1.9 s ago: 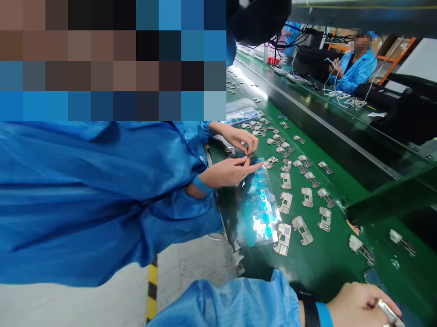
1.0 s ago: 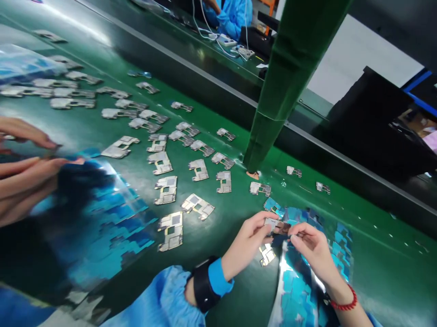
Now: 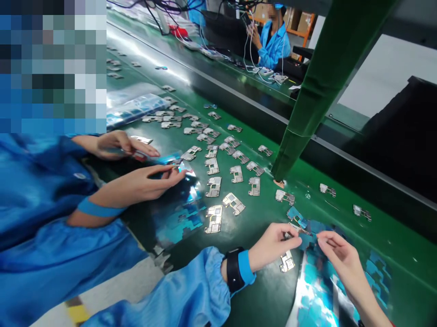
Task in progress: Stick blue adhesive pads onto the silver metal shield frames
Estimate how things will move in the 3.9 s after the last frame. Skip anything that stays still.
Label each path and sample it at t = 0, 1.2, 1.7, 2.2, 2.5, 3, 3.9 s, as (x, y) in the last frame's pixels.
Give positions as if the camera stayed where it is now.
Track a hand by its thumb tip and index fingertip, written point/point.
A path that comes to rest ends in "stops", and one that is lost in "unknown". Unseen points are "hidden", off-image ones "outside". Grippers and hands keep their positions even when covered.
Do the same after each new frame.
silver metal shield frame: (299, 232) (302, 237) (306, 236) (309, 235) (311, 236) (316, 241) (316, 252)
blue adhesive pad with copper back: (309, 238) (300, 248) (302, 243) (305, 239) (309, 239) (315, 246) (330, 266)
silver metal shield frame: (362, 213) (350, 203) outside outside stops
silver metal shield frame: (328, 190) (328, 190) (328, 190) (328, 190) (383, 224) outside outside
left hand: (304, 241)/(299, 244) (298, 244)/(294, 235) unknown
right hand: (318, 242)/(315, 240) (350, 210)/(354, 208) outside (378, 243)/(385, 231) (372, 222)/(376, 219) outside (343, 286)/(347, 285)

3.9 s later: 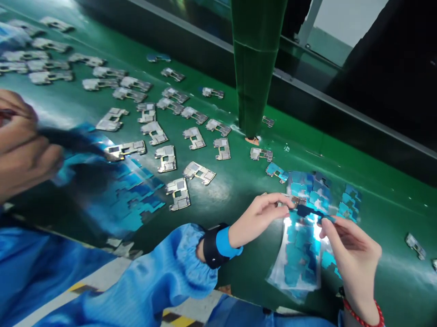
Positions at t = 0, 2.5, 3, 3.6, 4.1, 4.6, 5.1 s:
silver metal shield frame: (296, 203) (281, 201) (286, 208) (278, 201) (279, 196) (275, 192) (275, 190)
blue adhesive pad with copper back: (311, 212) hidden hidden (334, 190) (309, 123) (308, 121) (320, 121)
left hand: (291, 208)/(293, 209) (288, 200)/(286, 190) (293, 213)/(291, 197) (284, 203)/(284, 194) (283, 198)/(283, 190) (281, 193)/(281, 186) (281, 191)/(280, 185)

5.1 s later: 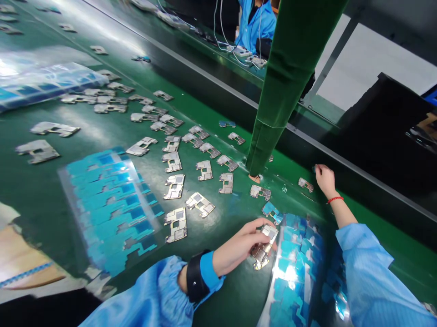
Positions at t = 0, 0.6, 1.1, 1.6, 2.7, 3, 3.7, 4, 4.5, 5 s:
silver metal shield frame: (268, 236) (268, 237) (266, 237) (263, 234) (255, 227) (254, 223) (259, 218) (259, 216) (259, 217) (269, 220)
blue adhesive pad with copper back: (316, 169) (326, 179) (320, 181) hidden hidden hidden hidden hidden hidden (304, 236)
silver metal shield frame: (306, 184) (306, 184) (311, 191) (312, 198) hidden hidden hidden hidden (288, 192) (308, 206)
shield frame with blue pad: (227, 124) (227, 124) (227, 124) (227, 124) (242, 135) (252, 153) (288, 210) (288, 206) (283, 203) (284, 204)
left hand: (273, 240)/(274, 230) (270, 241)/(272, 232) (267, 243)/(272, 232) (267, 239)/(270, 230) (258, 226)/(265, 218) (258, 221)/(263, 214) (266, 218)/(264, 207) (265, 216)/(264, 205) (263, 218)/(264, 207) (270, 226)/(264, 211)
right hand: (316, 167)/(313, 171) (329, 183)/(324, 188) (310, 197)/(320, 179) (312, 203)/(319, 186) (244, 138)/(249, 126) (274, 148)/(280, 139) (293, 217)/(294, 196) (291, 213)/(295, 194) (288, 210)/(292, 190) (310, 245)/(311, 230)

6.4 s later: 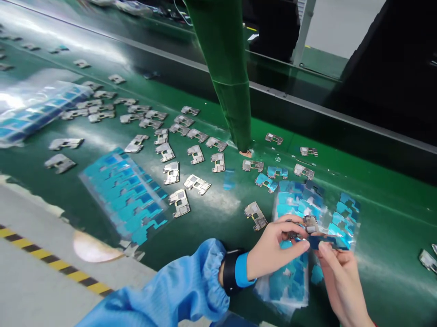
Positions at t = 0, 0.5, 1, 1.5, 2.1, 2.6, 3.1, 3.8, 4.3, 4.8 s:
silver metal shield frame: (305, 226) (299, 223) (299, 225) (309, 226) (296, 220) (292, 222) (302, 223) (299, 215) (309, 223) (311, 229)
blue adhesive pad with copper back: (320, 242) (314, 235) (320, 231) (347, 233) (315, 243) (321, 235) (334, 227) (305, 226) (308, 236) hidden
silver metal shield frame: (309, 152) (309, 152) (309, 152) (309, 152) (309, 152) (309, 152) (309, 152) (309, 152) (347, 166) (349, 162)
left hand: (310, 246)/(308, 241) (301, 236)/(298, 238) (295, 230)/(299, 219) (302, 232)/(308, 220) (303, 229)/(295, 214) (298, 223)/(294, 223) (293, 217)/(297, 209) (301, 229)/(295, 226) (301, 232)/(294, 225) (306, 244)/(298, 239)
right hand: (316, 246)/(322, 253) (323, 242)/(323, 236) (332, 237)/(334, 235) (348, 235)/(344, 237) (324, 251)/(315, 241) (330, 245)/(332, 238) (343, 236)/(345, 231) (320, 232)/(315, 231) (351, 178)/(351, 166) (346, 166)/(347, 164)

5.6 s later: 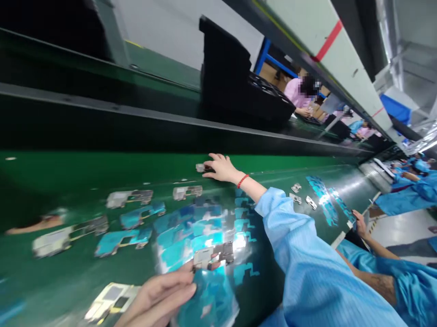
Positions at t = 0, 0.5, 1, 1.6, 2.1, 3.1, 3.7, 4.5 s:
silver metal shield frame: hidden hidden (232, 264) (209, 277) (161, 242) (189, 241) (199, 243) (199, 246)
blue adhesive pad with copper back: hidden hidden hidden hidden (181, 248) (233, 217) (214, 240) (206, 246)
silver metal shield frame: hidden hidden (172, 202) (37, 303) stops
silver metal shield frame: (203, 167) (200, 168) (163, 207) (131, 199) stops
right hand: (200, 176)/(202, 164) (203, 175)/(206, 167) (151, 223)/(152, 208) (73, 280)/(34, 264) (228, 216)/(223, 209) (240, 220)/(243, 214) (222, 235)/(225, 230) (221, 241)/(225, 234)

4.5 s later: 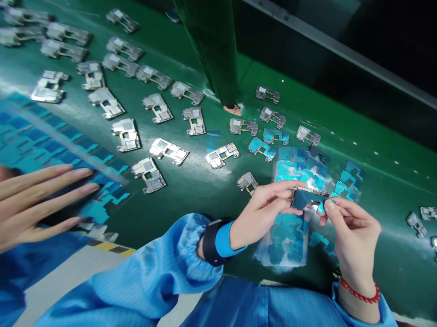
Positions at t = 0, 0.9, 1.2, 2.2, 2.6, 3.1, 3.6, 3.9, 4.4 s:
left hand: (296, 202)/(309, 186) (298, 203)/(307, 188) (299, 204)/(309, 188) (306, 201)/(307, 190) (305, 200)/(306, 189) (304, 197)/(304, 189) stops

